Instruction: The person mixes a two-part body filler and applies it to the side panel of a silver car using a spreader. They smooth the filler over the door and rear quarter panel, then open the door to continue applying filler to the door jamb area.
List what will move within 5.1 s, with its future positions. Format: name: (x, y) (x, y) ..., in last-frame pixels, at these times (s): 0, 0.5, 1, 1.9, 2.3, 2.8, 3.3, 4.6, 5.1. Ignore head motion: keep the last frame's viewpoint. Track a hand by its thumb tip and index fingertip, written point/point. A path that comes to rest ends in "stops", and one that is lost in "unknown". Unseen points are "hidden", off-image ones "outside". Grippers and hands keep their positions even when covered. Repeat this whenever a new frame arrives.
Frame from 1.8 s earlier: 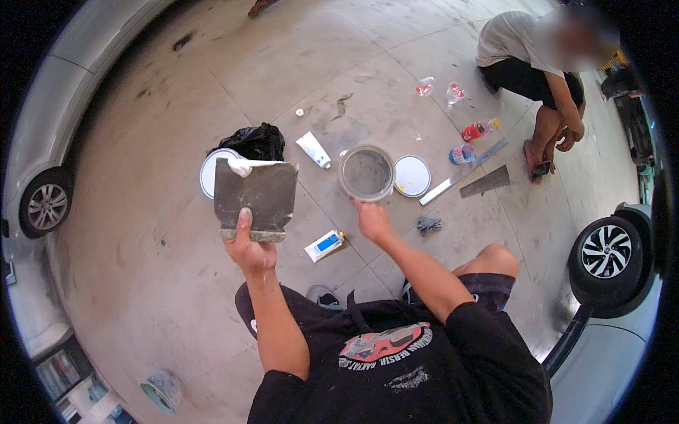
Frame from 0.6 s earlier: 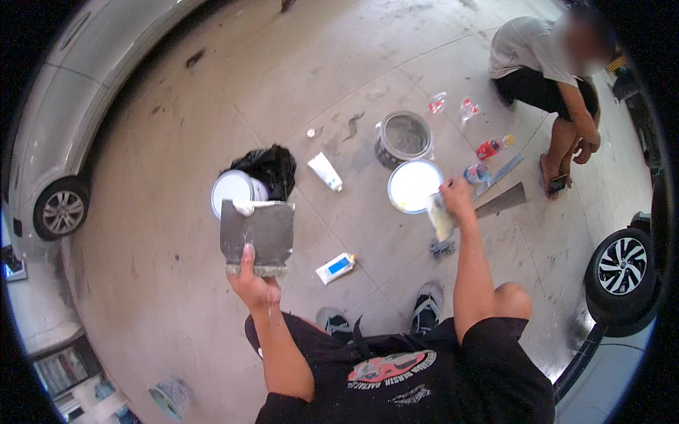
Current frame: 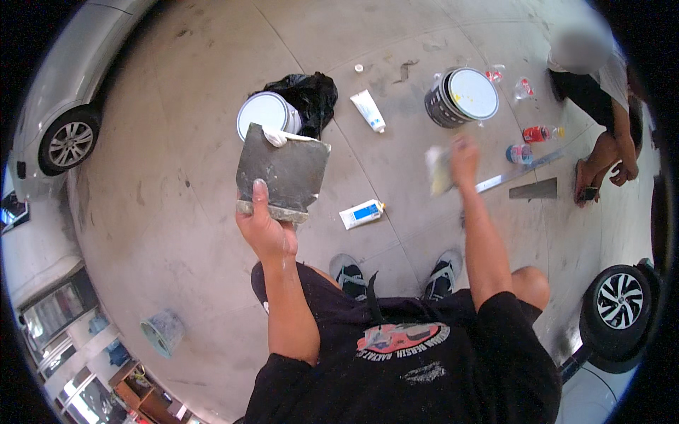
dark metal mixing plate: (282, 173) (287, 188) (323, 172) (350, 162) (349, 160) (349, 162) (334, 158) (365, 181) (370, 200)
yellowish filler spreader: (439, 171) (394, 165) (387, 241) (459, 193) (469, 181) (474, 188) (455, 173) (441, 226) (444, 231)
tube with bright blue label: (362, 214) (362, 214) (374, 219) (468, 144) (463, 131) (473, 142) (469, 91) hidden hidden
white hardener tube: (368, 110) (368, 109) (368, 118) (368, 118) (368, 118) (368, 118) (368, 118) (429, 193) (434, 193)
left hand: (258, 183)/(254, 170) (261, 193)/(252, 179) (295, 169)/(287, 157) (324, 154)/(319, 141) (324, 153)/(321, 141) (322, 156)/(319, 143) (303, 160)/(299, 147) (346, 161)/(350, 152) (359, 167)/(360, 168)
right hand: (452, 141)/(453, 138) (384, 136)/(371, 126) (379, 215)/(380, 211) (468, 154)/(463, 155) (467, 142)/(474, 128) (478, 150)/(478, 141) (467, 143)/(468, 143) (428, 206)/(422, 173) (433, 207)/(430, 176)

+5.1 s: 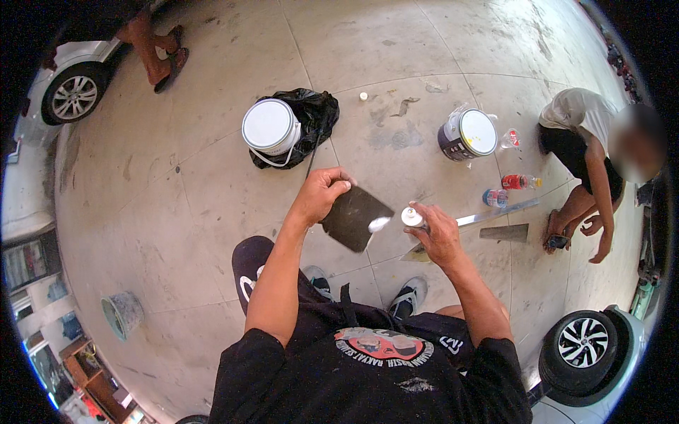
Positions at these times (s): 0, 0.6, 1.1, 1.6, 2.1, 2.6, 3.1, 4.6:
dark metal mixing plate: (355, 216) (376, 266) (375, 260) (375, 258) (381, 259) (380, 266) (370, 242) (365, 231)
yellowish filler spreader: (417, 253) (418, 255) (419, 262) (413, 258) (420, 268) (426, 268) (453, 261) (432, 290)
white hardener tube: (414, 217) (401, 220) (397, 216) (397, 218) (398, 220) (400, 221) (429, 224) (406, 254)
left hand: (350, 185)/(351, 186) (407, 236)/(411, 201) (401, 228)/(402, 201) (401, 230)/(402, 203) (404, 229)/(403, 203) (401, 235)/(399, 192) (382, 202)/(371, 176) (377, 189)/(366, 175)
right hand: (410, 231)/(412, 203) (415, 228)/(413, 205) (418, 225)/(417, 214) (412, 228)/(414, 218) (412, 231)/(420, 222) (412, 236)/(412, 211) (433, 217)/(434, 196) (403, 255)/(401, 240)

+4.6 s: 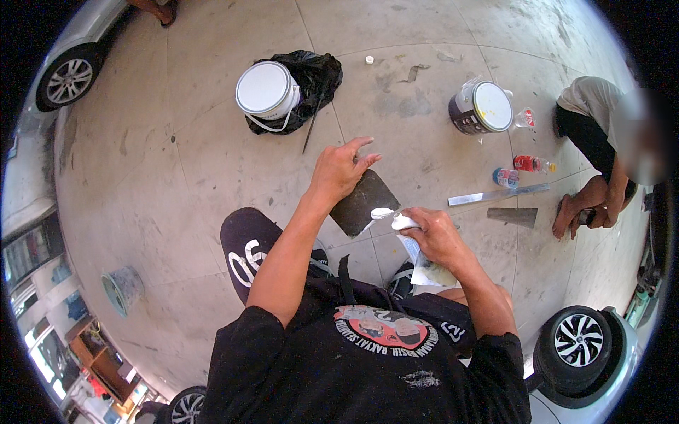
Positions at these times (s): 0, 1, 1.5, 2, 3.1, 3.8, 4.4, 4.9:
dark metal mixing plate: (364, 202) (367, 206) (367, 207) (370, 211) (373, 212) (370, 222) (340, 179) (229, 144)
yellowish filler spreader: (433, 272) (431, 276) (435, 280) (447, 283) (452, 284) (439, 266) (404, 155) (380, 264)
white hardener tube: (407, 231) (406, 236) (408, 245) (414, 260) (420, 261) (418, 228) (394, 127) (430, 152)
left hand: (378, 158)/(368, 142) (385, 163)/(375, 148) (387, 165)/(378, 147) (391, 167)/(383, 148) (393, 166)/(384, 153) (395, 184)/(390, 174) (310, 165)/(316, 170) (172, 167)/(190, 151)
right hand: (404, 231)/(403, 215) (402, 236)/(405, 223) (404, 240)/(407, 228) (405, 246)/(406, 236) (407, 245)/(411, 237) (413, 224)/(415, 212) (414, 139)/(419, 140) (395, 260)/(384, 252)

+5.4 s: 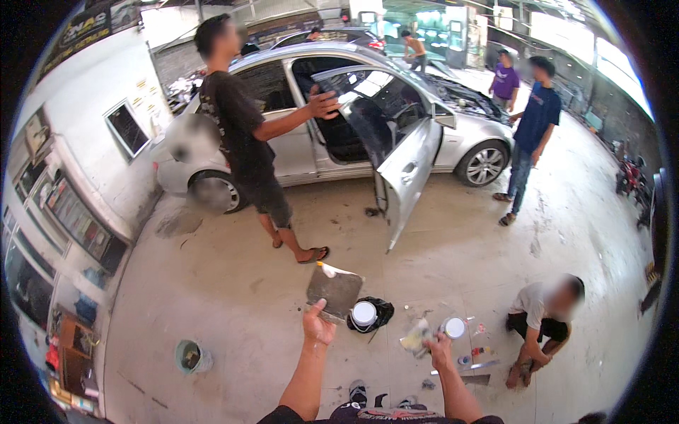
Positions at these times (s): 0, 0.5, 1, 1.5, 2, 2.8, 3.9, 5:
dark metal mixing plate: (333, 290) (352, 305) (418, 355) (383, 391) (331, 401) (327, 406) (359, 409) (363, 399)
yellowish filler spreader: (416, 338) (434, 306) (448, 323) (411, 377) (351, 380) (387, 357) (427, 329) (394, 372)
left hand: (323, 300)/(324, 286) (336, 321)/(331, 302) (421, 369)/(410, 342) (369, 396)/(367, 374) (319, 409)/(313, 388) (308, 420)/(302, 397) (335, 417)/(342, 388) (364, 410)/(358, 385)
right hand: (424, 344)/(428, 335) (455, 304)/(448, 290) (468, 316)/(458, 301) (432, 378)/(414, 389) (384, 383)/(352, 387) (408, 371)/(394, 357) (433, 320)/(425, 313) (419, 367)/(414, 348)

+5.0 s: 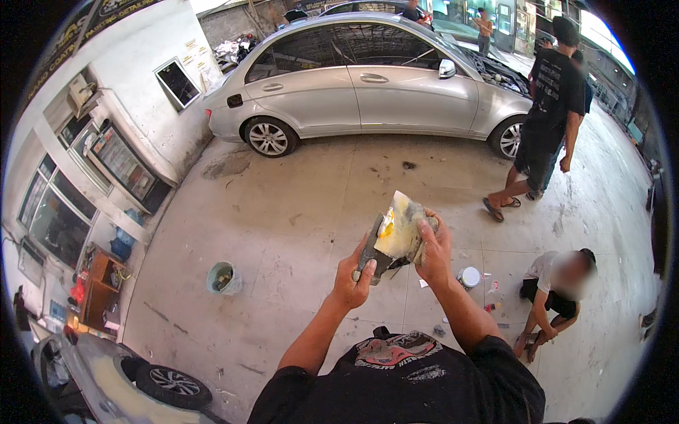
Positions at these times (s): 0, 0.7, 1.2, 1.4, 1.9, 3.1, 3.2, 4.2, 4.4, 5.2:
dark metal mixing plate: (373, 252) (366, 257) (369, 260) (363, 251) (383, 247) (368, 241) (377, 249) (371, 250) (355, 230) (370, 253)
yellowish filler spreader: (401, 227) (397, 236) (381, 238) (404, 235) (412, 228) (411, 245) (411, 244) (418, 237) (441, 227) (396, 233)
left hand: (373, 264)/(371, 237) (354, 259)/(358, 239) (355, 263)/(359, 244) (344, 258)/(347, 238) (384, 258)/(379, 228) (363, 262)/(363, 245) (372, 263)/(373, 245) (352, 256)/(354, 237) (339, 246)/(338, 228) (359, 256)/(363, 238)
right hand: (420, 221)/(418, 209) (420, 250)/(394, 242) (400, 263)/(379, 248) (417, 253)/(403, 235) (434, 225)/(428, 210) (434, 239)/(427, 226) (434, 237)/(427, 224) (429, 257)/(420, 237) (449, 236)/(445, 220) (423, 253)/(399, 244)

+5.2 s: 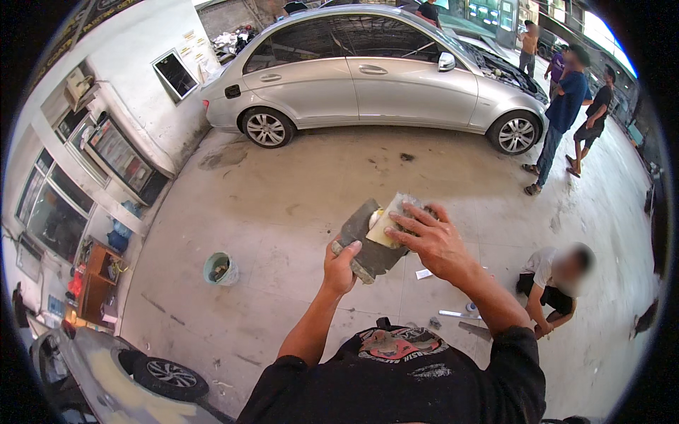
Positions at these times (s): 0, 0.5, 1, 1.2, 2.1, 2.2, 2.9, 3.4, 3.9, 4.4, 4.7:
dark metal mixing plate: (368, 241) (365, 241) (350, 222) (374, 251) (369, 241) (360, 238) (367, 250) (353, 244) (354, 249) (359, 239) (355, 244)
yellowish filler spreader: (395, 220) (378, 217) (410, 221) (397, 216) (378, 213) (371, 208) (394, 212) (394, 217) (367, 225) (391, 221) (389, 235)
left hand: (357, 243)/(361, 225) (351, 242)/(356, 222) (340, 238)/(339, 218) (373, 251)/(378, 234) (351, 244)/(356, 225) (348, 243)/(352, 223) (365, 252)/(364, 230) (341, 250)/(344, 231) (339, 253)/(342, 233) (338, 245)/(347, 226) (335, 248)/(341, 229)
right hand: (421, 241)/(397, 231) (409, 238)/(382, 223) (432, 220)/(427, 208) (416, 212)/(409, 199) (401, 238)/(379, 221) (396, 242)/(375, 220) (412, 214)/(404, 199) (408, 236)/(386, 227) (387, 255)/(369, 230) (404, 238)/(394, 217) (403, 253)/(389, 234)

